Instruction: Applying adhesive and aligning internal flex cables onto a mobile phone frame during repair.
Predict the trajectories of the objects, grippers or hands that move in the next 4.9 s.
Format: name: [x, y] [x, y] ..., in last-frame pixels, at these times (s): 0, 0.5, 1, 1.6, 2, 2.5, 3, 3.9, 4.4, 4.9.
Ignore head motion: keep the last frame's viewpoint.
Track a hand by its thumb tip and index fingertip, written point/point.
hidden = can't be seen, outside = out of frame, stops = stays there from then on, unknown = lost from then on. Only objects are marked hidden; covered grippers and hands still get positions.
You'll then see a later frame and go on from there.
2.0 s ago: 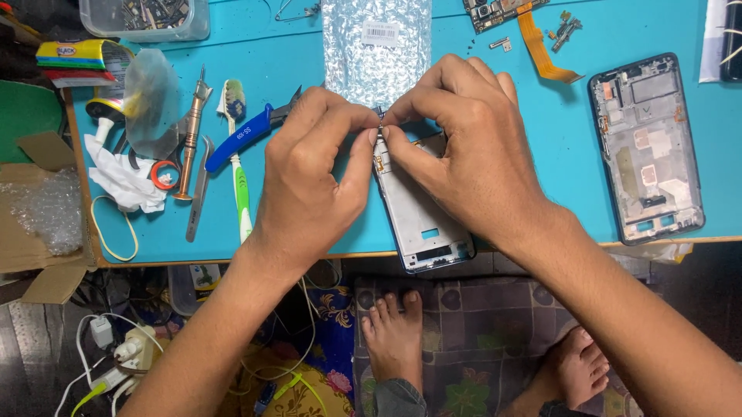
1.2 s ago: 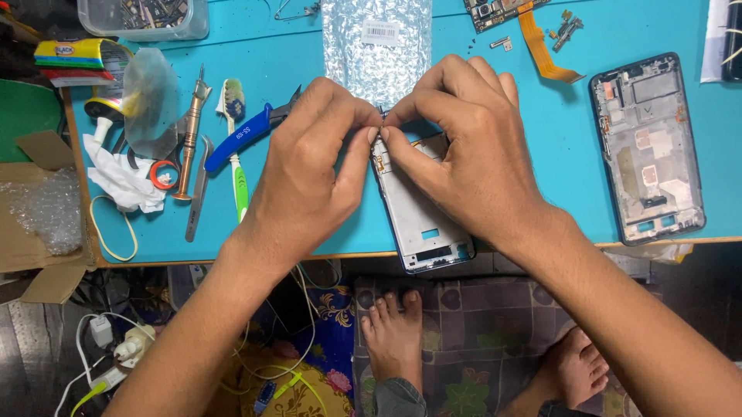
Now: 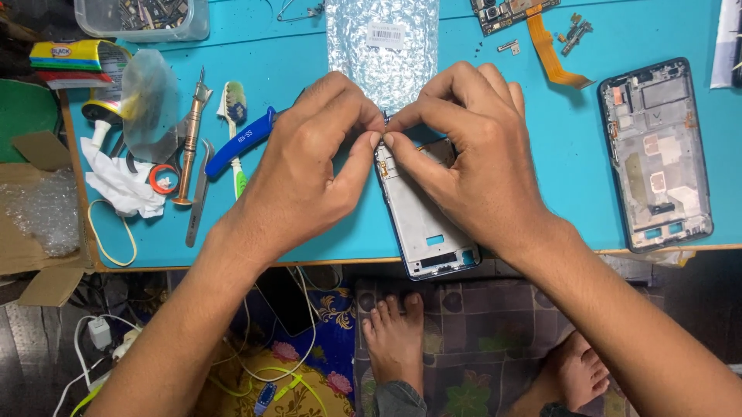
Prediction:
left hand: [369, 130]/[371, 137] [370, 133]/[370, 139] [373, 137]/[371, 140] [378, 136]/[376, 137] [384, 139]/[378, 146] [385, 134]/[381, 144] [386, 133]/[380, 145] [380, 137]/[379, 144] stops

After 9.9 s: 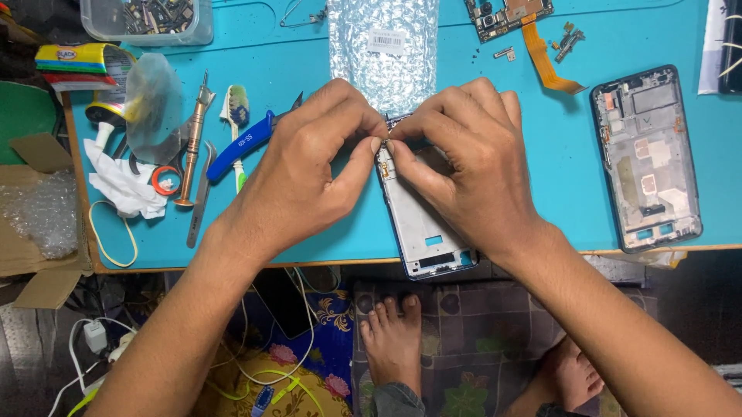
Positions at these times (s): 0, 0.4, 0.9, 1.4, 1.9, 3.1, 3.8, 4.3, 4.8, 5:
right hand: [389, 136]/[400, 143] [389, 136]/[400, 143] [396, 140]/[399, 143] [394, 140]/[400, 144] [394, 139]/[400, 143] [398, 138]/[397, 132] [402, 135]/[397, 126] [395, 136]/[394, 133] [394, 139]/[397, 139] [389, 139]/[393, 139]

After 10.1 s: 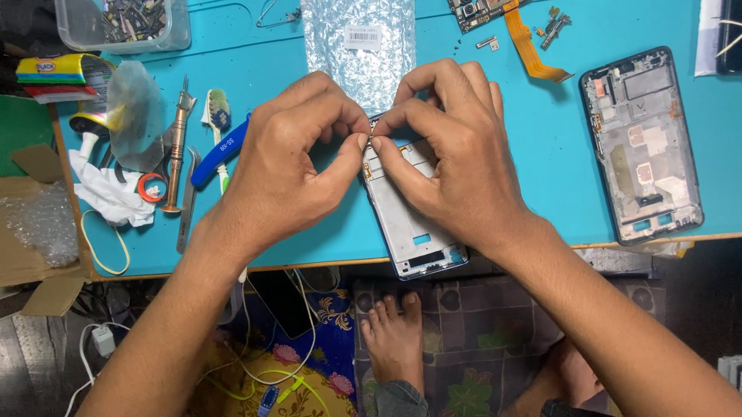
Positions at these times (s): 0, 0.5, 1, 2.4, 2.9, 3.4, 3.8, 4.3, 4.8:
left hand: [355, 135]/[362, 141] [350, 132]/[362, 135] [353, 138]/[350, 142] [367, 145]/[369, 153] [357, 141]/[365, 151] [361, 146]/[367, 144] [361, 144]/[364, 144] [357, 145]/[363, 150] [351, 143]/[356, 142]

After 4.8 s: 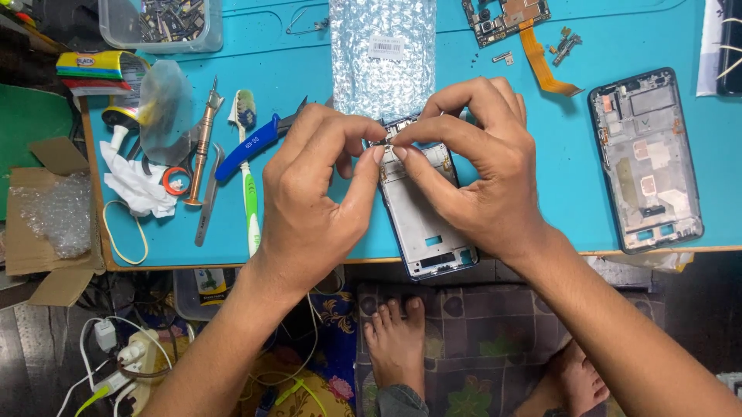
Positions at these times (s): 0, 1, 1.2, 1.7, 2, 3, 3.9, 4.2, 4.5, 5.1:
right hand: [397, 141]/[397, 141] [394, 136]/[393, 129] [390, 139]/[392, 133] [390, 141]/[393, 140] [390, 139]/[395, 141] [391, 140]/[399, 143] [388, 140]/[394, 145] [388, 145]/[392, 147] [386, 150]/[398, 154] [389, 148]/[403, 156]

